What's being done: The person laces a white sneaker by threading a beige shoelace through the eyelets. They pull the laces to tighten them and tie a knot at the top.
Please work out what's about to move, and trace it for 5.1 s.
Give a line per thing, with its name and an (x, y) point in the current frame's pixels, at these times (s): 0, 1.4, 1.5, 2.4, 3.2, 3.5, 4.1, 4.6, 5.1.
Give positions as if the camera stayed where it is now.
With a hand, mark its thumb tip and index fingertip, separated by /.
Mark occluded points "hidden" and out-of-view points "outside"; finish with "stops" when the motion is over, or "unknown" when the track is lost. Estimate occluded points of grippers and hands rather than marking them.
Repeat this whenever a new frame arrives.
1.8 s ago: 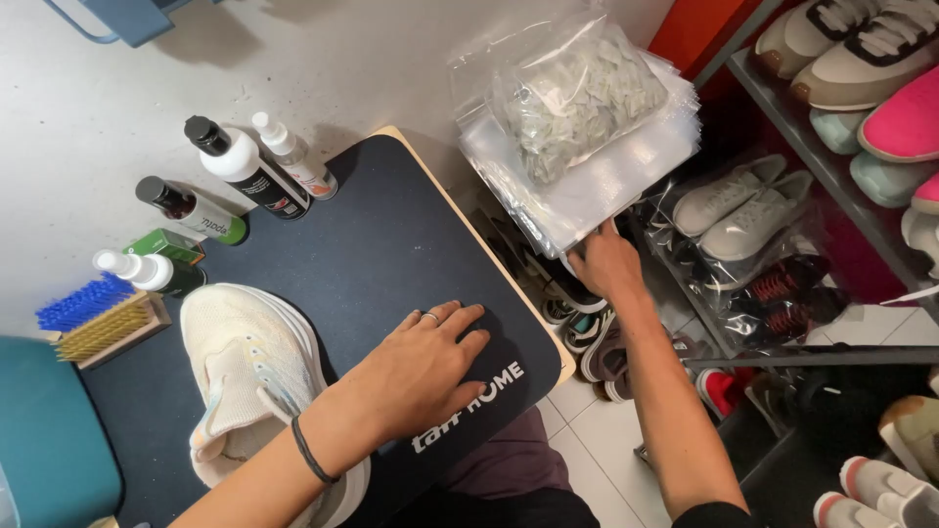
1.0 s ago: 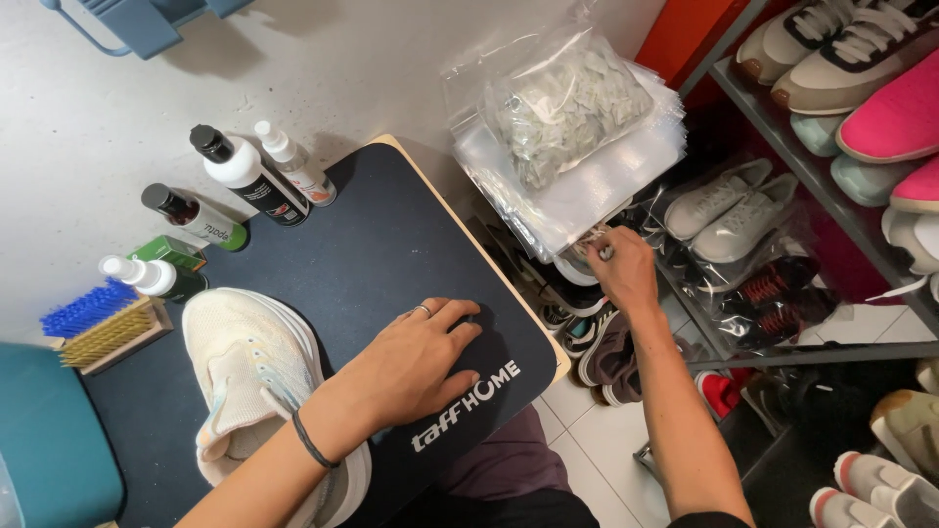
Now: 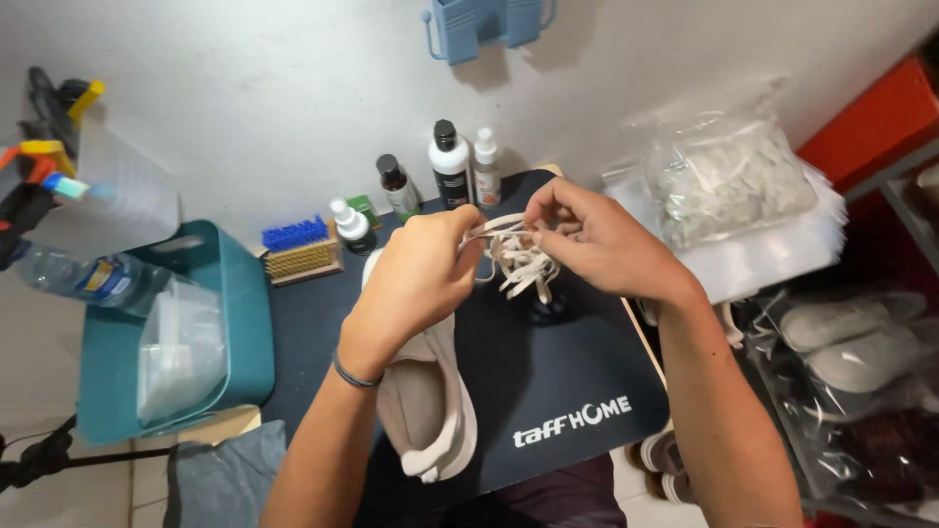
beige shoelace: (516, 246) (426, 171) (425, 173) (438, 181) (437, 199) (440, 212) (434, 154) (394, 206) (365, 222)
beige shoelace: (525, 267) (467, 274) (442, 301) stops
left hand: (478, 243)/(480, 240) (312, 159)/(338, 179) (337, 164)/(365, 185) (429, 205)/(460, 229) (363, 186)/(384, 221) (361, 195)/(382, 193) (349, 173)/(382, 191) (337, 163)/(360, 167) (260, 154)/(296, 132)
right hand: (541, 236)/(530, 222) (496, 188)/(479, 182) (482, 189)/(470, 185) (428, 138)/(423, 133) (487, 141)/(472, 133) (497, 125)/(479, 115) (496, 121)/(481, 97) (344, 260)/(319, 215) (326, 291)/(323, 252)

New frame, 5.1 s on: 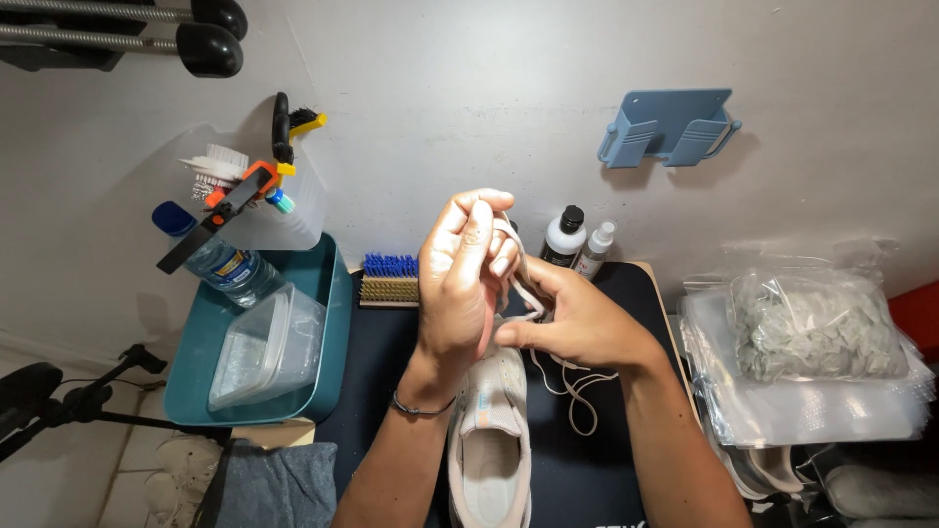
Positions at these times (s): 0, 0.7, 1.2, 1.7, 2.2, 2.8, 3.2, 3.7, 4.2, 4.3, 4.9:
white sneaker: (490, 422) (490, 422) (490, 422) (490, 422) (490, 422) (490, 422) (490, 422) (484, 423) (483, 419) (485, 423) (483, 455)
beige shoelace: (516, 279) (541, 248) (591, 214) (611, 125) (599, 190) (584, 203) stops
beige shoelace: (575, 389) (575, 389) (575, 389) (575, 389) (575, 389) (575, 377) (566, 367) (563, 346) (563, 346) (563, 346) (546, 348)
left hand: (480, 209)/(509, 197) (494, 231)/(499, 217) (572, 208)/(588, 201) (598, 116)/(594, 120) (583, 189)/(586, 178) (527, 281)/(541, 275) (511, 314)/(523, 308) (473, 320)/(490, 313) (449, 311)/(459, 308) (451, 313)/(457, 318) (475, 338)/(488, 349)
right hand: (479, 334)/(483, 298) (592, 243)/(582, 271) (604, 204)/(603, 203) (630, 119)/(634, 121) (605, 194)/(614, 188) (560, 337)/(559, 314) (565, 324)/(563, 319) (483, 449)/(484, 402) (519, 339)/(517, 324) (510, 337)/(517, 320) (545, 373)/(544, 367)

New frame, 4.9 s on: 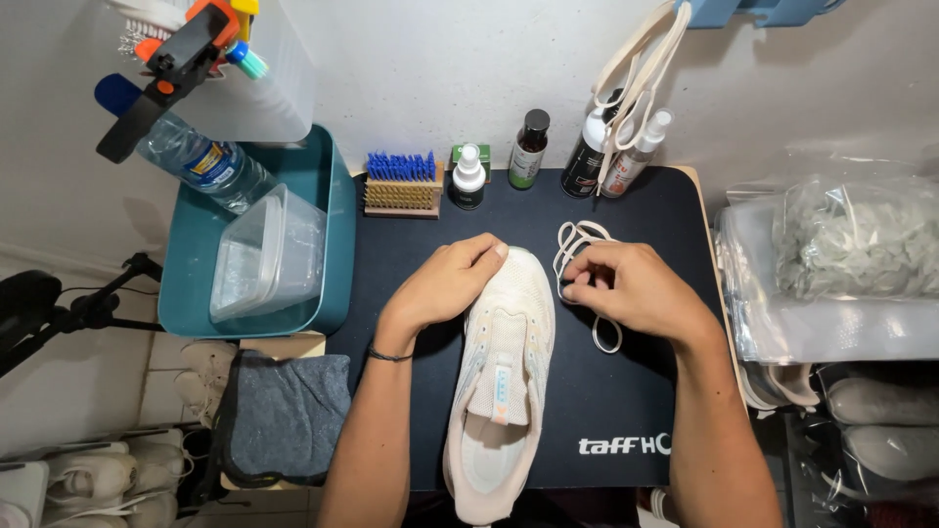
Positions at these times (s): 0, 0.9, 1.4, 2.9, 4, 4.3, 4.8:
beige shoelace: (584, 264) (582, 256) (596, 248) (571, 265) (589, 279) (621, 279) (620, 291)
left hand: (495, 251)/(508, 263) (565, 256)/(556, 266) (476, 209)/(489, 199) (517, 244)/(520, 237) (514, 329)/(472, 295) (489, 339)/(481, 330) (494, 328)/(526, 322)
right hand: (573, 291)/(571, 284) (562, 257)/(560, 249) (667, 208)/(665, 195) (576, 240)/(577, 268) (535, 258)/(537, 260) (536, 262)/(534, 264) (553, 315)/(553, 318)

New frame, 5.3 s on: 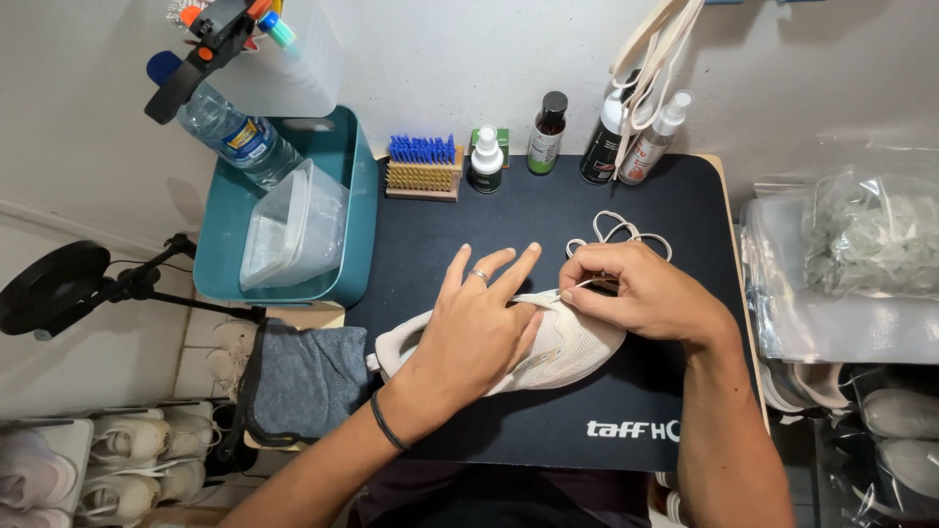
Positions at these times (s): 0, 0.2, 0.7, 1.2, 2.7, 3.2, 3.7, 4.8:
white sneaker: (536, 349) (532, 347) (534, 348) (518, 351) (514, 361) (512, 351) (499, 345) (532, 351)
beige shoelace: (616, 242) (615, 238) (620, 235) (616, 240) (614, 244) (617, 242) (613, 245) (635, 252)
left hand: (537, 316)/(533, 311) (537, 313)/(533, 308) (543, 308)/(536, 308) (529, 314)/(528, 314) (507, 315)/(530, 298) (500, 294)/(505, 301) (489, 279)/(482, 288) (526, 320)/(518, 319)
right hand: (568, 294)/(570, 300) (564, 293)/(566, 299) (560, 295)/(559, 298) (544, 322)/(548, 310) (542, 295)/(535, 291) (543, 296)/(541, 291) stops

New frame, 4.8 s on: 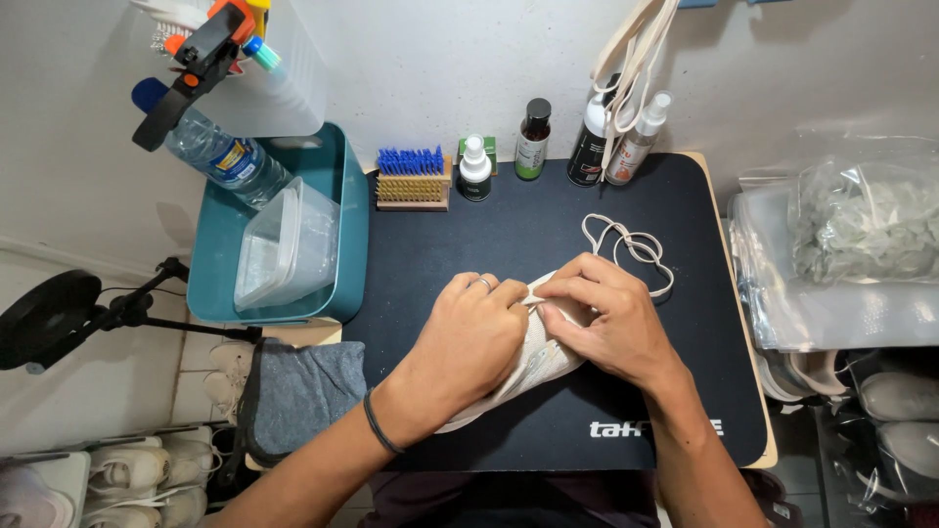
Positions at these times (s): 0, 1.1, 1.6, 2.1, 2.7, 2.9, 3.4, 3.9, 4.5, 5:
white sneaker: (528, 356) (519, 355) (529, 353) (528, 348) (527, 344) (525, 348) (523, 348) (527, 344) (511, 348) (507, 348)
beige shoelace: (624, 252) (609, 251) (603, 260) (606, 256) (608, 248) (606, 252) (613, 259) (613, 271) (561, 302) (553, 303)
left hand: (520, 326)/(512, 325) (521, 328)/(508, 323) (525, 329)/(525, 328) (518, 325)/(504, 327) (506, 326)/(486, 337) (509, 335)/(486, 346) (510, 336)/(490, 338) (506, 328)/(492, 343) (488, 291)/(494, 303) (450, 292)/(451, 279)
right hand: (540, 302)/(538, 296) (554, 310)/(554, 288) (565, 308)/(564, 292) (561, 301)/(565, 294) (563, 298)/(552, 292) (560, 300)/(546, 297) (560, 305)/(551, 297) (562, 334)/(560, 328) (564, 312)/(564, 307) (563, 312)/(560, 305)

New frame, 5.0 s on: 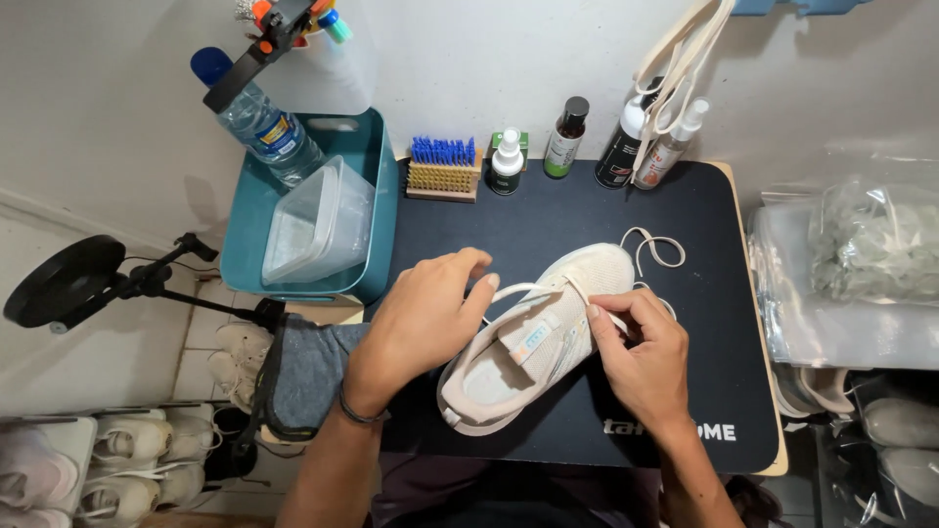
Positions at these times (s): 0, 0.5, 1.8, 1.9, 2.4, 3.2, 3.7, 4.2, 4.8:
white sneaker: (536, 337) (553, 334) (542, 348) (540, 351) (538, 351) (538, 345) (543, 347) (559, 327) (554, 322)
beige shoelace: (584, 296) (596, 300) (571, 287) (569, 290) (558, 287) (566, 295) (566, 296) (598, 286) (589, 281)
left hand: (490, 276)/(487, 265) (539, 299)/(543, 304) (550, 329)/(542, 341) (550, 328)/(549, 340) (537, 333)/(552, 338) (550, 353)/(541, 335) (527, 337)/(521, 305) (536, 301)/(548, 289) (492, 260)/(466, 295)
right hand: (594, 306)/(592, 299) (592, 311)/(593, 286) (578, 291)/(575, 276) (576, 289)/(573, 277) (570, 286)/(561, 280) (586, 303)/(577, 300) (606, 329)/(586, 306) (633, 323)/(614, 306) (629, 320)/(611, 311)

